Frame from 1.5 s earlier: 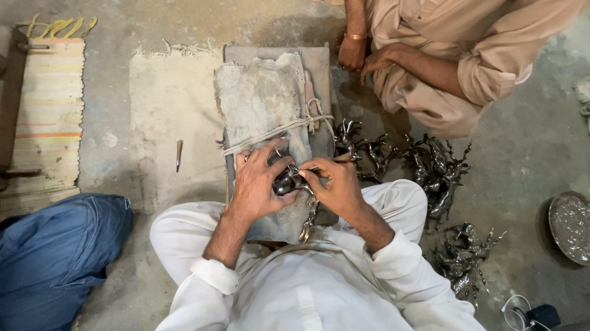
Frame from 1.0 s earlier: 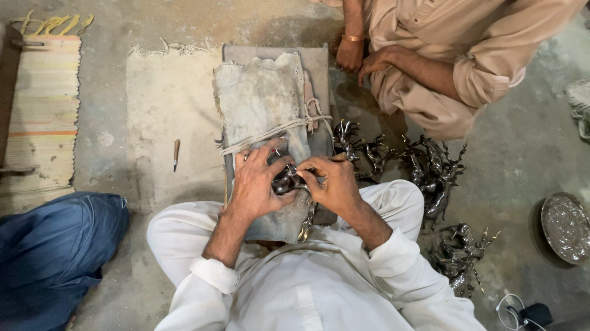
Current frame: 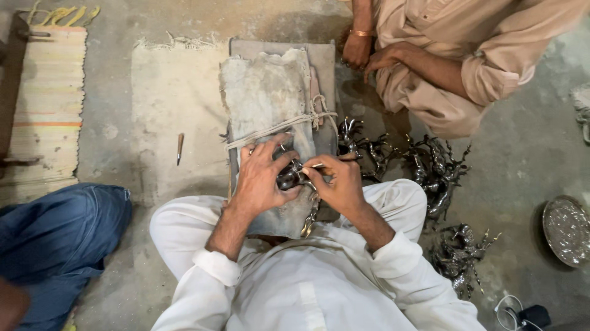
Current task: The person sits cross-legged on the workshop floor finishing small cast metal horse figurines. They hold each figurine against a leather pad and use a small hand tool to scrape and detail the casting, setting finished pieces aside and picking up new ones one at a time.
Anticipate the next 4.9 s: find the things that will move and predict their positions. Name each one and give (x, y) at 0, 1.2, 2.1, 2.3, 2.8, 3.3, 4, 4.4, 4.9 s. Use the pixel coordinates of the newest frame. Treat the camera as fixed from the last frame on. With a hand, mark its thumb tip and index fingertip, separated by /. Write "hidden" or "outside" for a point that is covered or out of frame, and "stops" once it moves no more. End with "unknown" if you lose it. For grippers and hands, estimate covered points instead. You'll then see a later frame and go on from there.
shiny metal antelope figurine: (294, 177) (295, 176) (293, 178) (293, 178) (291, 177) (289, 180) (286, 174) (290, 170) (284, 170)
small wooden-handled scraper: (332, 161) (335, 161) (336, 160) (336, 158) (334, 162) (359, 174) (339, 181) (340, 180) (326, 193)
left hand: (296, 191)/(295, 158) (296, 191)/(296, 158) (294, 192)/(294, 158) (294, 191)/(294, 157) (295, 193)/(293, 156) (280, 202)/(271, 166) (278, 196)/(275, 160) (280, 196)/(274, 158) (283, 134)/(271, 137)
right hand: (306, 171)/(308, 165) (312, 168)/(312, 163) (314, 174)/(313, 170) (314, 175)/(313, 170) (311, 173)/(310, 169) (340, 175)/(338, 173) (324, 178)/(323, 180) (329, 176)/(326, 179) (326, 181)/(319, 193)

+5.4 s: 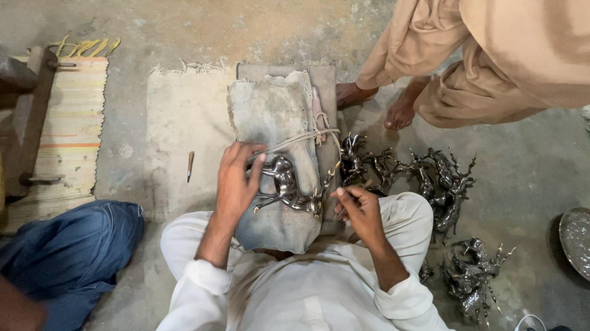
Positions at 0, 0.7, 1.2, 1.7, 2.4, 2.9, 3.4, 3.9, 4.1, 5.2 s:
small wooden-handled scraper: (351, 201) (242, 201) (246, 200) (253, 208) (253, 209) (254, 210) (249, 209) (243, 209) (237, 206) (218, 201)
left hand: (261, 157)/(263, 147) (249, 198)/(259, 202) (250, 203)/(253, 203) (268, 200)/(258, 204) (268, 199)/(259, 205) (268, 200)/(258, 204) (263, 199)/(254, 204) (257, 198)/(246, 205) (252, 197)/(243, 202) (232, 191)/(226, 197)
right hand: (341, 192)/(333, 197) (314, 209)/(319, 182) (317, 176)/(315, 158) (351, 176)/(349, 156) (410, 208)/(411, 205) unknown

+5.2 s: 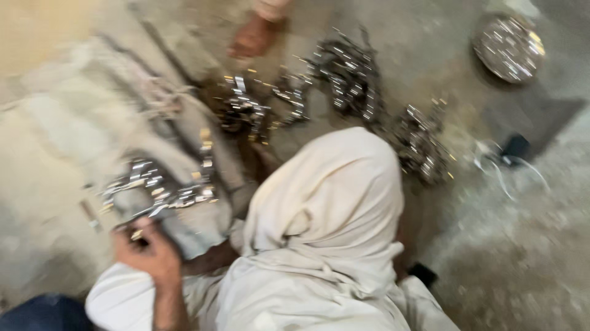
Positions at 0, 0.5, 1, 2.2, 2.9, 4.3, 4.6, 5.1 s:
shiny metal antelope figurine: (159, 187) (159, 187) (164, 186) (178, 185) (180, 181) stops
small wooden-handled scraper: (136, 236) (134, 244) (155, 196) (159, 185) (157, 184) (130, 222) hidden hidden
metal pliers: hidden (395, 144) (223, 161) hidden hidden (193, 161) (193, 160) (191, 154)
left hand: (144, 218)/(144, 226) (141, 219)/(140, 229) (183, 185)/(145, 174) (185, 177)/(159, 176) (186, 176)/(161, 174) (132, 218)/(131, 215) (200, 269)/(199, 261) (182, 187)/(137, 173)
right hand: (388, 221)/(391, 222) (399, 129)/(389, 124) (222, 174)/(212, 152) (193, 165)/(196, 155) (187, 162)/(191, 145) (204, 166)/(190, 154) (205, 165)/(192, 153) (203, 159)/(186, 151)

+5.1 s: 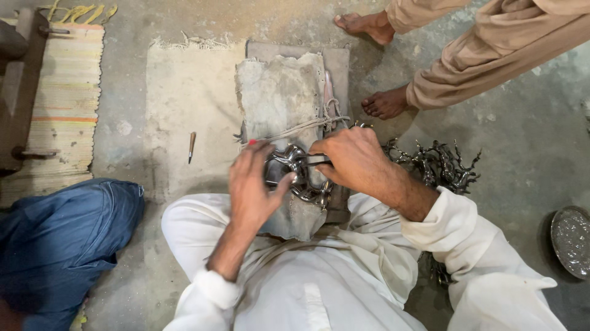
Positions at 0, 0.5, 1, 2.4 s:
metal pliers: (318, 160) (305, 162) hidden (302, 161)
left hand: (291, 176)/(272, 147) (300, 174)/(293, 158) (294, 171)/(294, 160) (298, 170)/(279, 146)
right hand: (323, 168)/(316, 155) (308, 169)/(314, 162) (306, 161)/(310, 145) (319, 165)/(315, 159)

